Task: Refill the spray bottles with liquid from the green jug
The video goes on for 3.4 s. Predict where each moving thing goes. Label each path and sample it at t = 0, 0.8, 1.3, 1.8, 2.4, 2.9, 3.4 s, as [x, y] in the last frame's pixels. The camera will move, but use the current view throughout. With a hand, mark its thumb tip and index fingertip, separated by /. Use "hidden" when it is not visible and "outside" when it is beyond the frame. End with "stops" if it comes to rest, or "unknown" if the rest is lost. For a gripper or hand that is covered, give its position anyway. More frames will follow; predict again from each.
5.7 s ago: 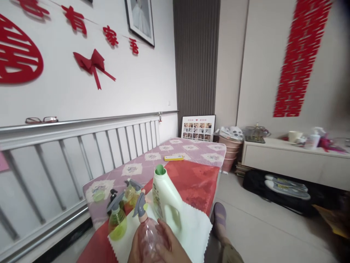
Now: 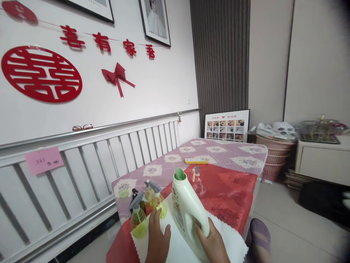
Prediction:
yellow-green spray bottle: [160, 205] [161, 202] [161, 203] [163, 207] [172, 258] [172, 262] [172, 258]
gray and green spray head: [154, 187] [155, 187] [155, 188] [157, 190] [165, 224] [165, 229] [168, 227]
left hand: [164, 225]/[159, 210] [163, 208]/[162, 193] [163, 209]/[161, 193] [166, 216]/[164, 199] [168, 257]/[171, 243] outside/[165, 249] outside/[161, 237]

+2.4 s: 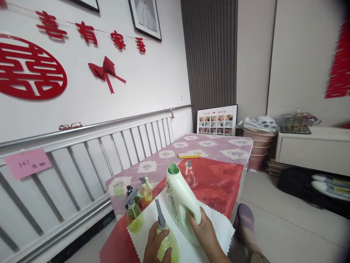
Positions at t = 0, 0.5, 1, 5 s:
gray and green spray head: [160, 216] [160, 221] [163, 219] [158, 224]
left hand: [163, 245]/[166, 232] [166, 252]/[160, 239] [168, 258]/[156, 229] unknown
right hand: [190, 212]/[190, 212] [189, 212]/[190, 211] [190, 213]/[191, 211] [161, 232]/[159, 224]

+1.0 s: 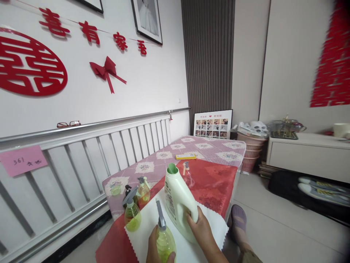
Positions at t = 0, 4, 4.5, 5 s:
right hand: [187, 211]/[188, 210] [160, 229]/[158, 222] [159, 227]/[159, 219] [157, 226]/[159, 214]

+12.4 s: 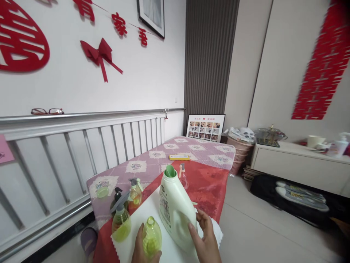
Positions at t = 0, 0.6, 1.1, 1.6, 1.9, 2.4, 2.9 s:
pale green jug: [177, 208] [179, 213] [197, 222] [210, 234] [211, 232] [212, 227] [211, 226]
right hand: [189, 221]/[195, 211] [183, 207]/[184, 203] [194, 205]/[196, 202] [198, 211]/[199, 212] unknown

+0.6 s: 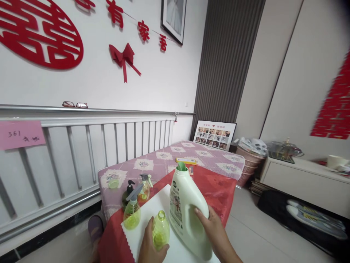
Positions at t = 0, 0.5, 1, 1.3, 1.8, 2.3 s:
pale green jug: [189, 212] [210, 220] [224, 232] [224, 230] [225, 227] [224, 225]
right hand: [195, 206]/[194, 203] [210, 204]/[210, 202] [214, 209]/[213, 212] unknown

